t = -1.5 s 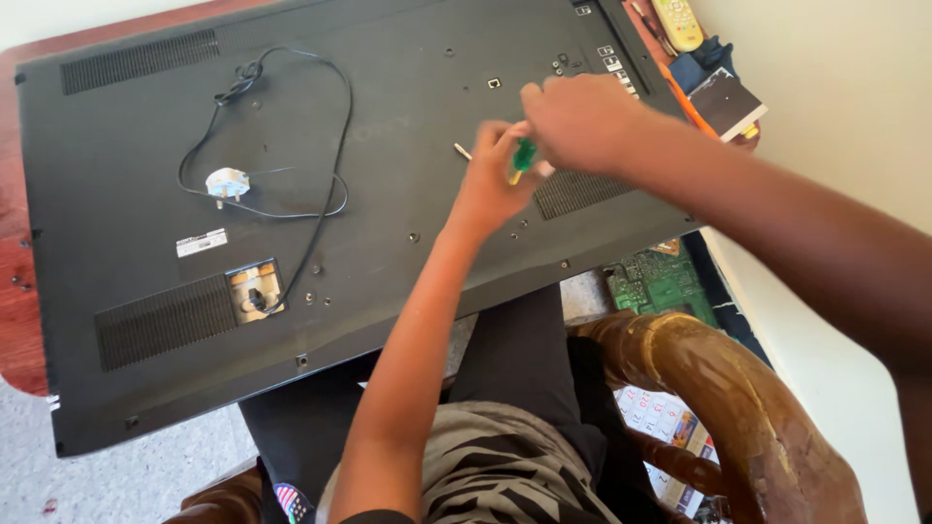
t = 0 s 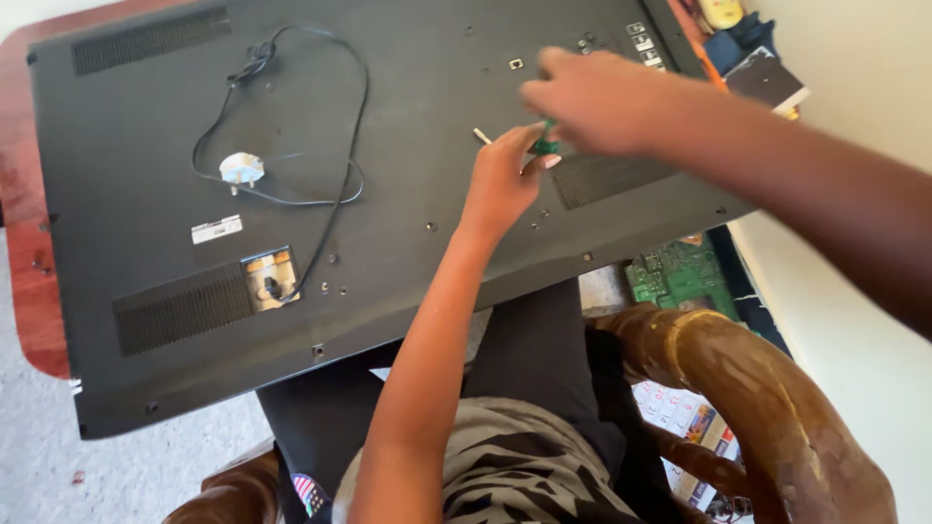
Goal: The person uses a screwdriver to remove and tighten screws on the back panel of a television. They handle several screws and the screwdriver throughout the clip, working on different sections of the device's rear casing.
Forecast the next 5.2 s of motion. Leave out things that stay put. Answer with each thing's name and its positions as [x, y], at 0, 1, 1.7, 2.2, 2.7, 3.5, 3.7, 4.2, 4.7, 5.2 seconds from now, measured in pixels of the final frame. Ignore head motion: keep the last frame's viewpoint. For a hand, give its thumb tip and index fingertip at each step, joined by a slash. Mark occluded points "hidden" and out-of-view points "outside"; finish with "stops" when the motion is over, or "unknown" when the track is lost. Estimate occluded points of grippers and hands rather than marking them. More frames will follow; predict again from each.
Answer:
green and yellow screwdriver: [542, 147] [567, 156] [557, 160] [579, 160] [601, 161] [422, 219] [364, 227] [341, 225] [312, 223] [293, 219]
left hand: [552, 157]/[549, 125] [552, 176]/[558, 140] [581, 138]/[567, 147] [615, 164]/[597, 159] [637, 154]/[622, 146] [322, 277]/[298, 221] [317, 277]/[277, 223] [325, 276]/[276, 226] [320, 241]/[294, 202] [322, 212]/[290, 205]
right hand: [554, 139]/[547, 108] [603, 157]/[585, 142] [559, 152]/[580, 133] [598, 167]/[610, 137] [607, 132]/[662, 149] [444, 194]/[452, 172] [380, 214]/[387, 192] [354, 212]/[353, 185] [291, 206]/[306, 181] [310, 219]/[273, 205]

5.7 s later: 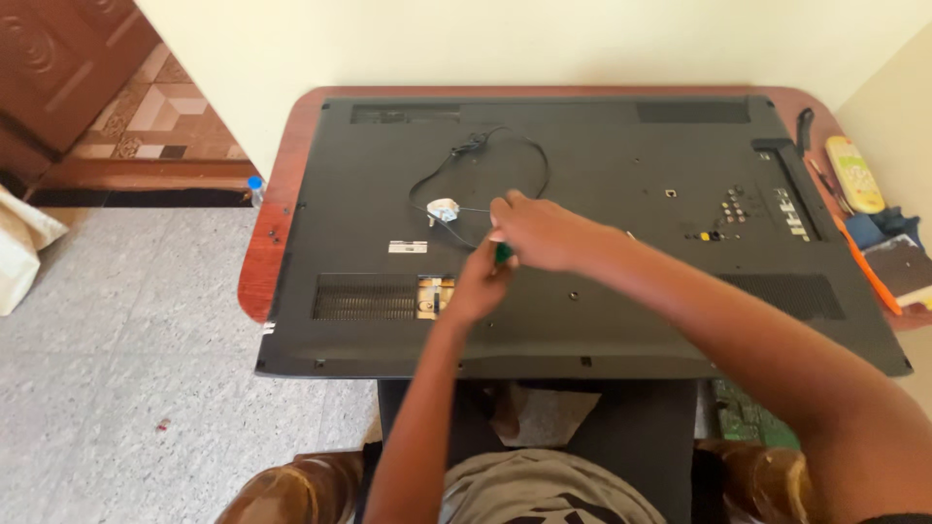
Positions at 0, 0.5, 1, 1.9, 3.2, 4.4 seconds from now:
left hand: [517, 254]/[511, 223] [507, 248]/[490, 230] [509, 255]/[496, 231] [525, 252]/[498, 239] [525, 256]/[527, 234] [520, 229]/[505, 221]
right hand: [496, 240]/[503, 226] [492, 259]/[478, 234] [482, 247]/[499, 233] [470, 242]/[517, 236] [514, 261]/[509, 247] [459, 239]/[497, 236]

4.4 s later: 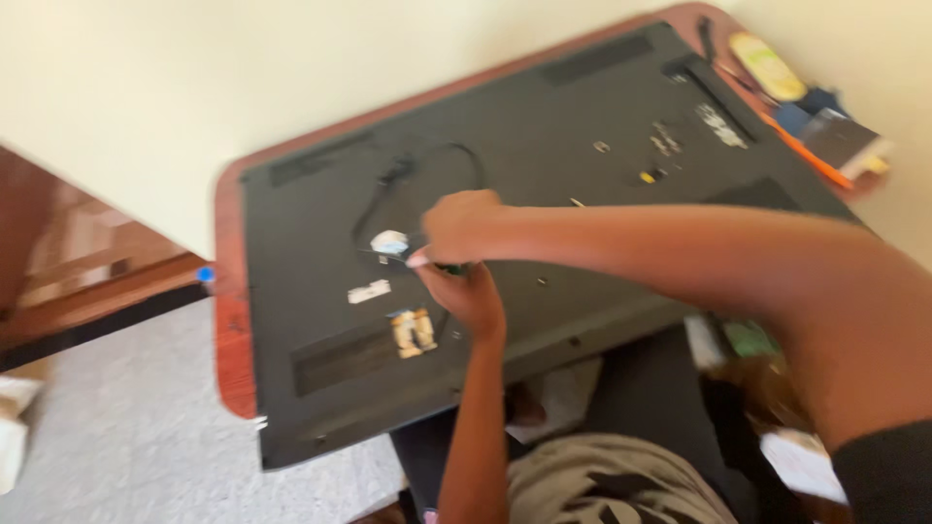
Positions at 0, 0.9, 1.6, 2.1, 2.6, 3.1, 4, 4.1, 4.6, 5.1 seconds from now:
green and yellow screwdriver: [454, 269] hidden [466, 267] [579, 368] [566, 389] [523, 285] stops
silver metal screwdriver shaft: [578, 204] [578, 204] [578, 204] [578, 204] [578, 204] [578, 204] [514, 193] [439, 207] [272, 251] [280, 239]
small black screw: [239, 329] [239, 329] [239, 329] [239, 329] [224, 337] [274, 349] [292, 343] [275, 332] [261, 309] [261, 311]
left hand: [470, 236]/[452, 234] [471, 257]/[459, 246] [498, 260]/[480, 238] [242, 331]/[230, 322] [225, 319]/[221, 323] [277, 348]/[276, 342] [291, 335]/[290, 330] [276, 325]/[272, 321] [264, 315]/[259, 308] [265, 318]/[257, 311]
right hand: [414, 270]/[451, 251] [490, 298]/[448, 283] [474, 244]/[489, 251] [606, 352]/[584, 338] [587, 375]/[580, 367] [535, 307]/[560, 292] [530, 200]/[540, 209] [458, 216]/[470, 218] [295, 258]/[300, 262] [298, 254]/[301, 256]

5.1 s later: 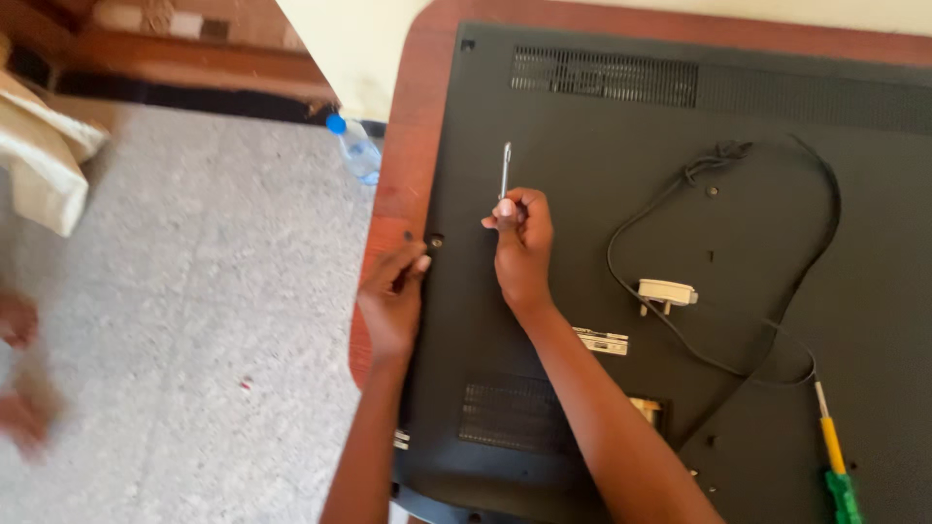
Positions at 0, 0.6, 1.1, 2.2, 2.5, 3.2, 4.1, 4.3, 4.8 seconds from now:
silver metal screwdriver shaft: [504, 183] [494, 189] [490, 188] [484, 198] [505, 185] [436, 209] [424, 227] [426, 228] [440, 223]
small black screw: [425, 253] [437, 241] [431, 241] [456, 218] [435, 244] hidden hidden hidden hidden
left hand: [423, 260]/[417, 245] [433, 246]/[431, 229] [426, 245]/[425, 240] [455, 226]/[448, 222] [421, 258]/[420, 247] [365, 329]/[395, 340] [378, 325]/[414, 345] stops
right hand: [504, 202]/[502, 200] [492, 206]/[493, 204] [484, 207]/[482, 206] [464, 220]/[458, 223] [488, 205]/[480, 210] [469, 213]/[476, 207] [487, 221]/[474, 210] [486, 221]/[478, 211] [483, 219]/[483, 197]

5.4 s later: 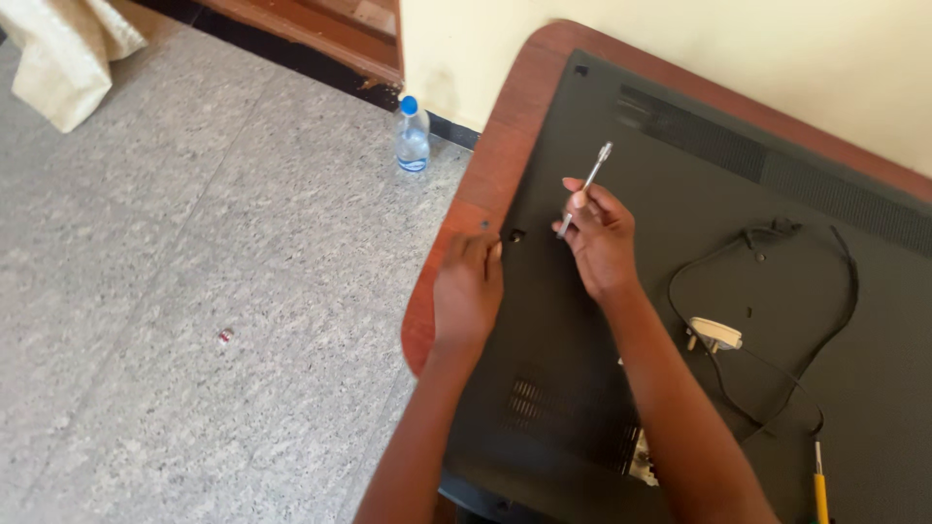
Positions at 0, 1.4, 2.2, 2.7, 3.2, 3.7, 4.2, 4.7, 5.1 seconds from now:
silver metal screwdriver shaft: [585, 188] [537, 215] [539, 210] [538, 212] [595, 192] [593, 191] [589, 191] [591, 189] [540, 205]
small black screw: hidden [505, 219] [520, 227] [502, 229] [482, 248] [481, 251] [484, 252] [490, 250] [493, 247]
left hand: [493, 246]/[489, 237] [500, 221]/[503, 213] [515, 222]/[510, 222] [492, 222]/[496, 230] [481, 246]/[475, 244] [481, 247]/[476, 246] [485, 248]/[480, 245] [487, 248]/[490, 244] [489, 257]/[491, 239]
right hand: [576, 199]/[566, 185] [520, 223]/[512, 219] [527, 228]/[523, 236] [522, 226]/[513, 228] [582, 198]/[564, 199] [577, 195]/[559, 197] [570, 196]/[555, 196] [587, 186]/[556, 191] [535, 204]/[522, 191]

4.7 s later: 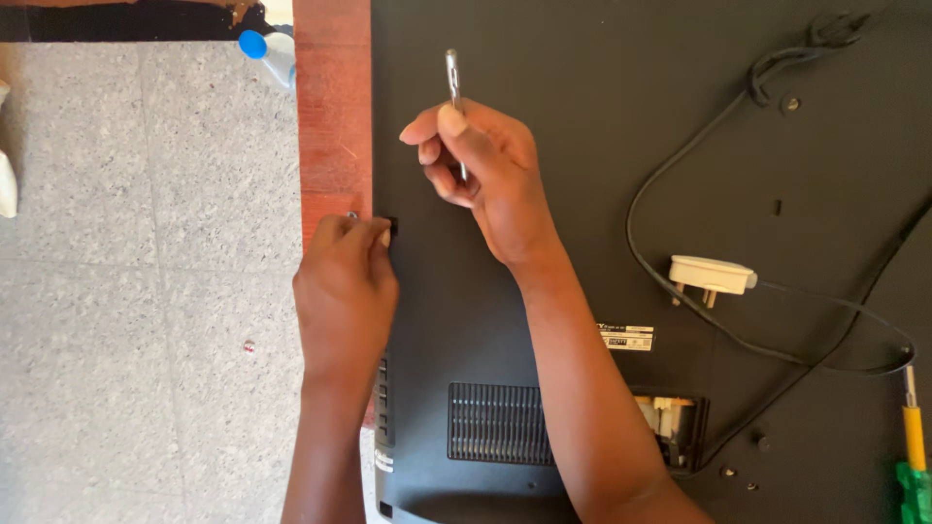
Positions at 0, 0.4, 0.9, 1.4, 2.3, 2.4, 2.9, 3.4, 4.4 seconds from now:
silver metal screwdriver shaft: [457, 114] [408, 159] [408, 168] [408, 171] [380, 189] [383, 186] [393, 180] [387, 181] [403, 181]
left hand: [379, 234]/[382, 225] [382, 247]/[373, 224] [394, 241]/[385, 221] [397, 238]/[391, 221] [364, 176]/[355, 167] [361, 174]/[349, 161] [375, 164]/[365, 155] [359, 174]/[373, 149] [394, 193]/[372, 164]
right hand: [443, 118]/[410, 138] [393, 166]/[379, 144] [391, 181]/[393, 173] [386, 189]/[380, 166] [401, 193]/[385, 183] [400, 185]/[390, 173] [408, 180]/[394, 168] [399, 183]/[395, 164] [401, 192]/[390, 175]

